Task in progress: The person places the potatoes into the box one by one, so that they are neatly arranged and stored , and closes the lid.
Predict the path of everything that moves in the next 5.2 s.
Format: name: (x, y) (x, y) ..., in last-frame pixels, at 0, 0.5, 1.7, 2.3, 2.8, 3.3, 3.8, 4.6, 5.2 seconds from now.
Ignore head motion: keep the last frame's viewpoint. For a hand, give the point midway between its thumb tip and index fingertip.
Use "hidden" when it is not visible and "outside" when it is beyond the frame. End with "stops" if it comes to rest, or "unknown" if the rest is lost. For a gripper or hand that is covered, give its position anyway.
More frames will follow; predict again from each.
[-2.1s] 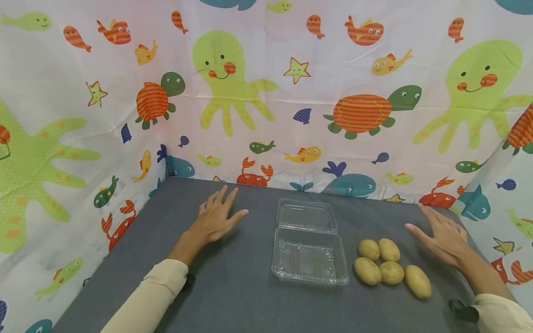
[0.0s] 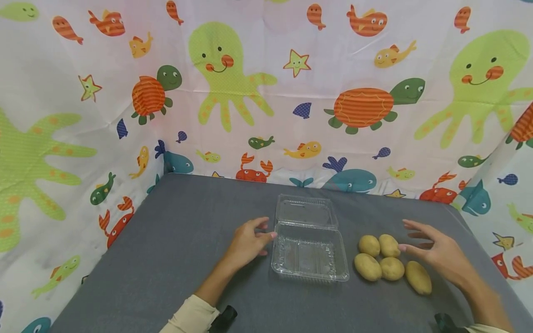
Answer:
yellow potato: (389, 246) (389, 246) (389, 246) (389, 245) (389, 245) (391, 244) (394, 241) (379, 234) (364, 229)
right hand: (398, 231) (391, 235) (384, 240) (383, 240) (382, 240) (386, 239) (390, 235) (377, 229) (363, 225)

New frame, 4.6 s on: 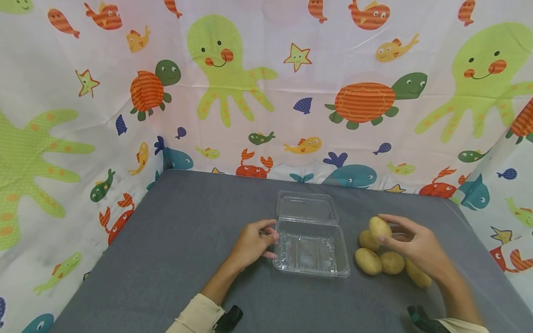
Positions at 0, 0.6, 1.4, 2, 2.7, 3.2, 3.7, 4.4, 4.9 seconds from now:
yellow potato: (380, 229) (365, 225) (352, 220) (342, 218) (332, 219) (322, 223) (312, 228) (304, 231) (298, 234)
right hand: (378, 224) (363, 220) (352, 215) (343, 213) (332, 216) (322, 219) (312, 224) (303, 226) (298, 229)

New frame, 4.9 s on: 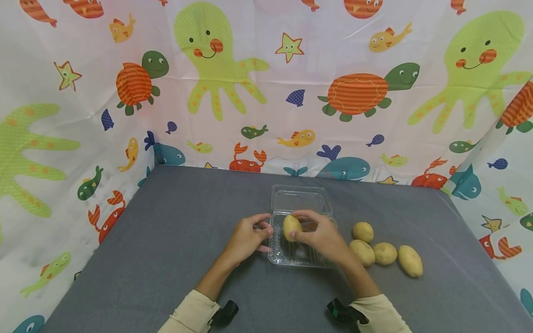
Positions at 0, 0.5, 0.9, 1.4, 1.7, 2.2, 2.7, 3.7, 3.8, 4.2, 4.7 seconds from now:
yellow potato: (292, 228) (289, 232) (285, 234) stops
right hand: (292, 223) (288, 227) (284, 229) (285, 234) (285, 234) (287, 232) (291, 227) (318, 215) (321, 214) (332, 211) (349, 207)

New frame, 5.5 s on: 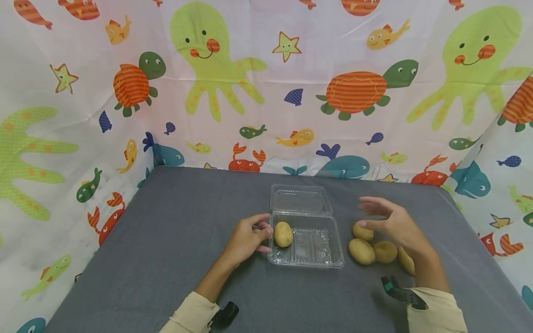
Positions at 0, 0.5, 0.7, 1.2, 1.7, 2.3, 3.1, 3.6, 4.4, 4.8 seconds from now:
yellow potato: (363, 231) (363, 231) (363, 231) (363, 231) (363, 230) (362, 229) (362, 223) (363, 215) (356, 212) (351, 211)
right hand: (359, 209) (359, 217) (359, 218) (359, 223) (360, 225) (360, 225) (359, 217) (361, 209) (351, 210) (350, 208)

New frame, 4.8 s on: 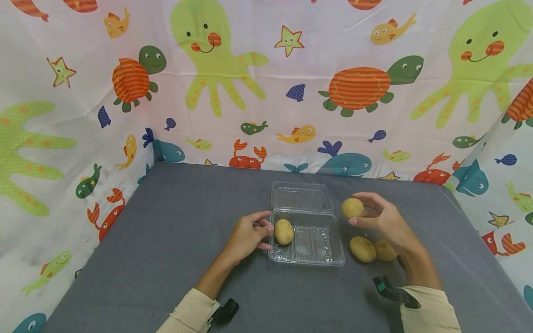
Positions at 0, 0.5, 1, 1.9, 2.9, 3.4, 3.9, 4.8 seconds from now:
yellow potato: (353, 209) (345, 209) (336, 213) (317, 219) (305, 226) (302, 229) stops
right hand: (351, 206) (343, 206) (333, 212) (317, 219) (305, 225) (303, 228) stops

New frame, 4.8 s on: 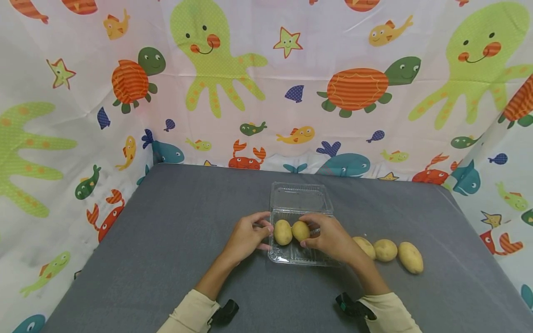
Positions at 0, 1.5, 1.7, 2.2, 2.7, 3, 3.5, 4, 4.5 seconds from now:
right hand: (301, 231) (306, 226) (308, 223) (320, 216) (333, 214) (343, 215) (357, 219) (362, 231) (362, 241)

